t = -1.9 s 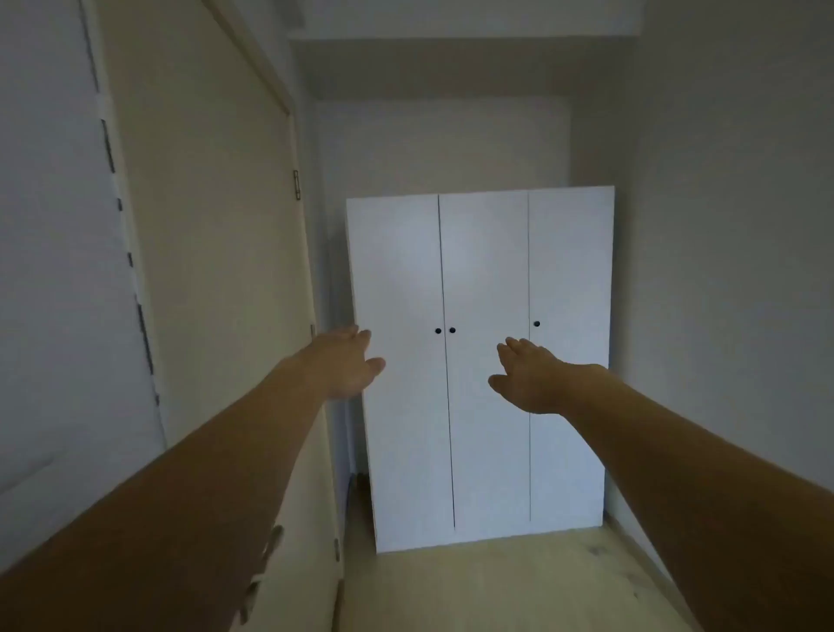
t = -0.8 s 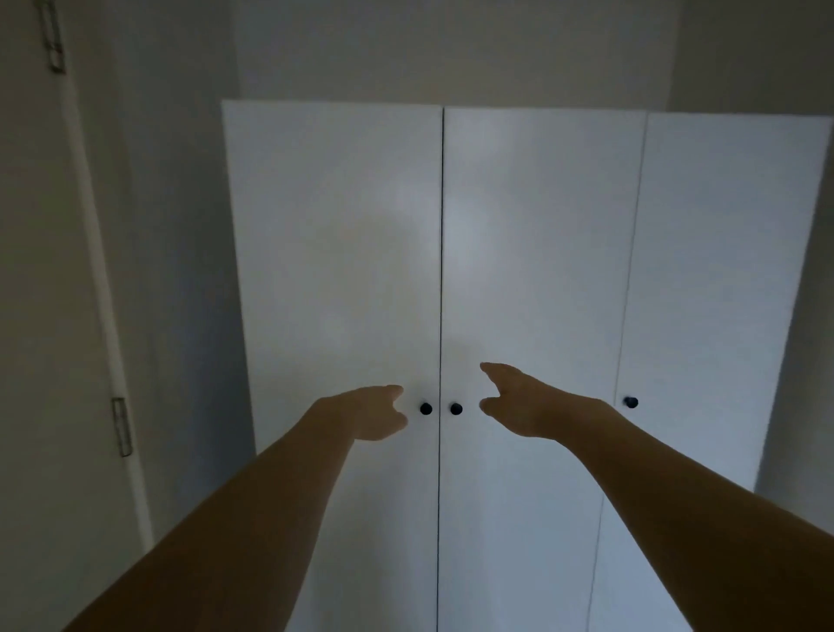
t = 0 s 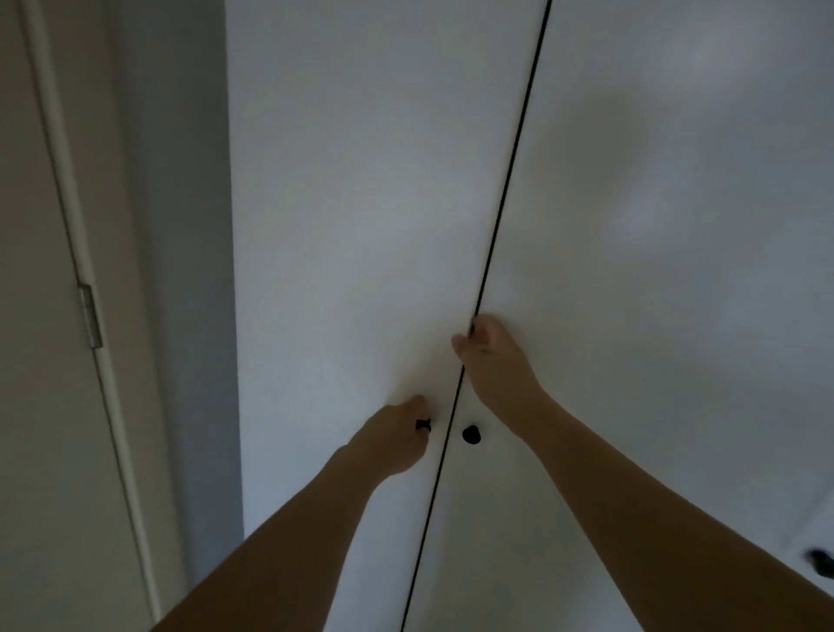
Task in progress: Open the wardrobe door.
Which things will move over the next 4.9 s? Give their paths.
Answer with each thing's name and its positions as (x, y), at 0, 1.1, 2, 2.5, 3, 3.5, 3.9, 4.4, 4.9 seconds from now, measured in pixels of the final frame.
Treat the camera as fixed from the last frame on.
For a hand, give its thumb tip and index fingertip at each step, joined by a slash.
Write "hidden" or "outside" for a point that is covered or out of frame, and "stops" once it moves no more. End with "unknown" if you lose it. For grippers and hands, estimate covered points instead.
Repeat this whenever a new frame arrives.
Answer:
white wardrobe door: (345, 365) (122, 384) (137, 309) (137, 309) (137, 309) hidden hidden hidden hidden
white wardrobe door: (652, 365) (652, 365) (652, 365) (694, 441) outside outside outside hidden hidden
left hand: (422, 421)/(423, 422) outside (459, 382)/(455, 391) (459, 426)/(449, 445) outside unknown
right hand: (458, 335)/(460, 339) outside (498, 291)/(484, 257) (488, 292)/(482, 276) outside unknown

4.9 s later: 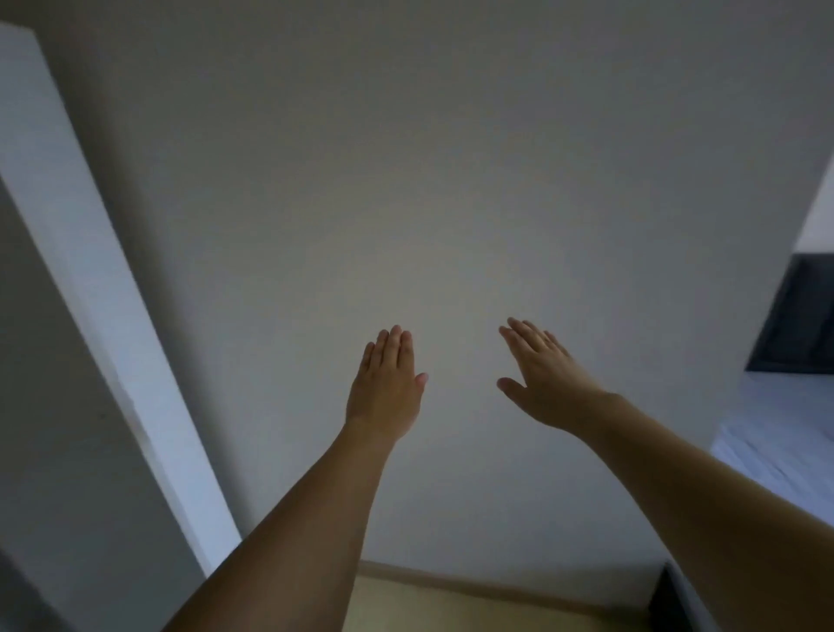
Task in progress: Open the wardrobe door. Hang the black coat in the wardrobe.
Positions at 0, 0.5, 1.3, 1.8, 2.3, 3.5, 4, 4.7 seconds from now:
left hand: (423, 368)/(402, 328) (750, 463)/(707, 410) outside outside outside outside outside unknown
right hand: (498, 370)/(505, 315) outside outside unknown

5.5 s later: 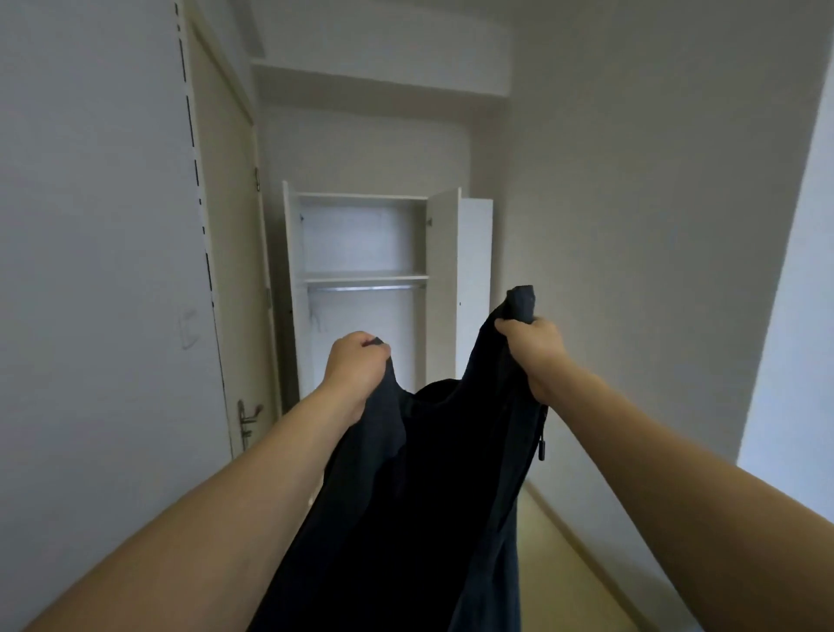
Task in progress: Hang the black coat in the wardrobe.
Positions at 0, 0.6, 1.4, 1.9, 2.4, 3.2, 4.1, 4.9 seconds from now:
black coat: (424, 502) (379, 407) (381, 351) (377, 341) (368, 338) (374, 343) (400, 349) (404, 324)
white wire hanger: hidden hidden hidden hidden hidden (338, 314) (379, 287) (388, 285)
left hand: (384, 350)/(387, 353) (343, 315)/(347, 319) (354, 297)/(357, 297) (355, 306)/(356, 306) (351, 316)/(351, 319) (335, 309)/(339, 311) (370, 282)/(372, 286) (369, 283)/(369, 283)
right hand: (497, 325)/(501, 332) (414, 312)/(407, 307) (389, 290)/(391, 290) (374, 292)/(376, 293) (369, 295)/(368, 296) (378, 301)/(376, 297) (394, 289)/(399, 296) (394, 282)/(393, 282)

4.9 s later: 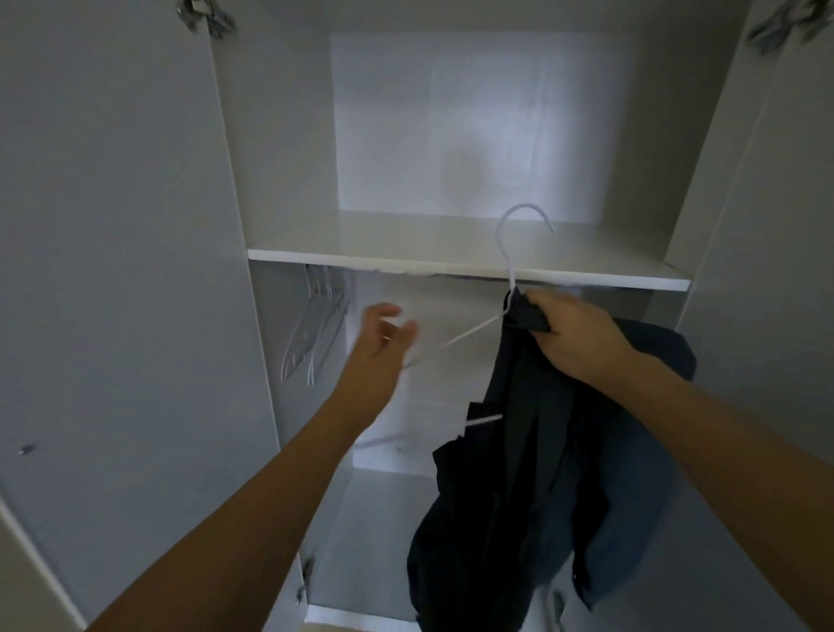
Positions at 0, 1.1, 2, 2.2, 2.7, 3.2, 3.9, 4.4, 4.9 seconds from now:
black coat: (541, 463) (534, 463) (541, 426) (523, 435) (544, 477) (507, 522) (535, 523) (494, 545) (512, 554)
white wire hanger: (502, 332) (570, 327) (574, 221) (577, 217) (650, 303) (574, 384) (605, 381) (586, 436) (573, 439)
left hand: (405, 322)/(406, 319) (450, 297)/(438, 316) (490, 251)/(485, 247) (527, 449)/(473, 411) (404, 418)/(409, 405) (487, 376)/(493, 377) (415, 426)/(411, 430) (505, 412)/(501, 414) (464, 434)/(462, 437)
right hand: (531, 322)/(527, 321) (609, 320)/(608, 306) (560, 267)/(578, 281) (562, 265)/(570, 279) (617, 354)/(648, 324) (515, 454)/(535, 383) (591, 435)/(569, 382) (532, 492)/(543, 454) (554, 482)/(550, 470)

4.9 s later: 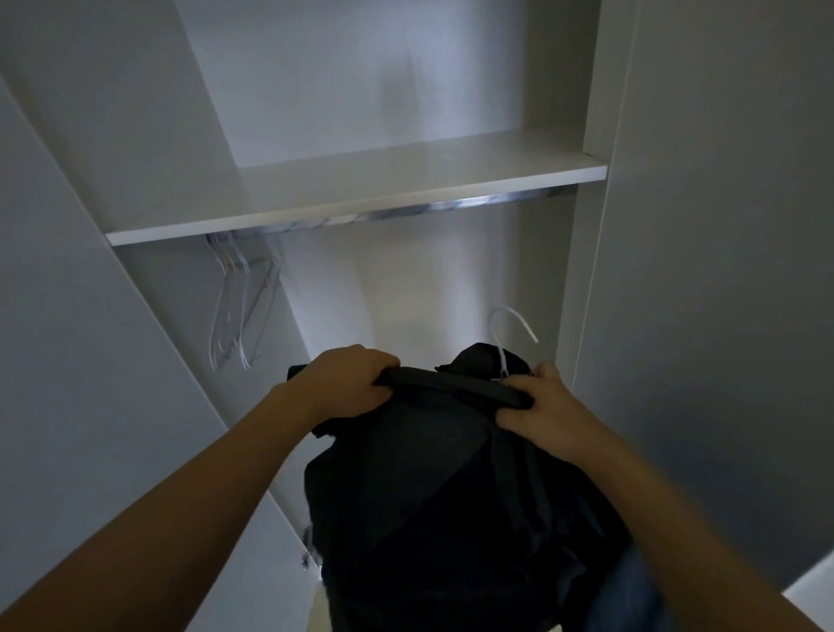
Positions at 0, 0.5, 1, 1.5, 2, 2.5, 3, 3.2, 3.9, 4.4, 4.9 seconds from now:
black coat: (456, 495) (454, 462) (450, 491) (471, 503) (469, 480) (451, 492) (449, 495) (456, 497) (474, 505) (478, 520) (493, 517)
white wire hanger: (503, 365) (499, 336) (496, 353) (547, 391) (492, 362) (496, 357) (487, 375) (485, 374) (501, 369) (515, 380) (522, 383)
left hand: (392, 386)/(390, 390) (395, 331)/(361, 301) (393, 308)/(404, 315) (382, 339)/(391, 337) (444, 351)/(442, 346) (438, 369)/(448, 379) (443, 361)/(431, 375) (445, 365)/(436, 375) (458, 387)/(466, 402) (420, 418)/(434, 418) (407, 391)/(435, 385)
right hand: (489, 413)/(485, 402) (493, 374)/(493, 383) (490, 393)/(478, 396) (511, 405)/(513, 382) (452, 404)/(455, 393) (483, 393)/(478, 358) (461, 409)/(467, 420) (476, 412)/(487, 422) (505, 398)/(494, 406) (513, 397)/(502, 405) (526, 394)/(518, 406)

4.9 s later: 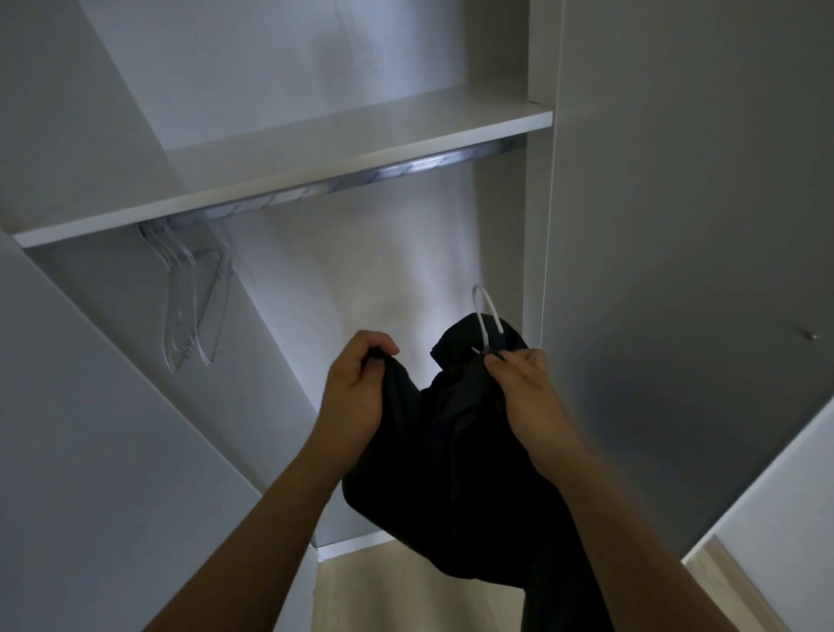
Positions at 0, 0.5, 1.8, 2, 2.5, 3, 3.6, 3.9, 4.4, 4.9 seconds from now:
black coat: (469, 476) (478, 492) (495, 514) (497, 514) (501, 494) (527, 477) (487, 495) (478, 490) (496, 491) (481, 493)
white wire hanger: (485, 341) (489, 350) (482, 374) (483, 374) (495, 362) (524, 330) (528, 355) (520, 356) (497, 365) (503, 361)
left hand: (370, 365)/(397, 355) (429, 353)/(434, 346) (463, 393)/(476, 387) (465, 398)/(479, 392) (462, 393)/(468, 395) (457, 421)/(478, 392) (456, 341)/(467, 345) (456, 343)/(466, 350) (451, 351)/(462, 358) (403, 350)/(412, 354)
right hand: (490, 352)/(483, 365) (494, 364)/(485, 380) (478, 413)/(479, 421) (481, 411)/(482, 420) (492, 385)/(487, 390) (511, 351)/(504, 357) (502, 398)/(499, 402) (480, 393)/(496, 402) (491, 396)/(503, 411) (503, 395)/(515, 413)

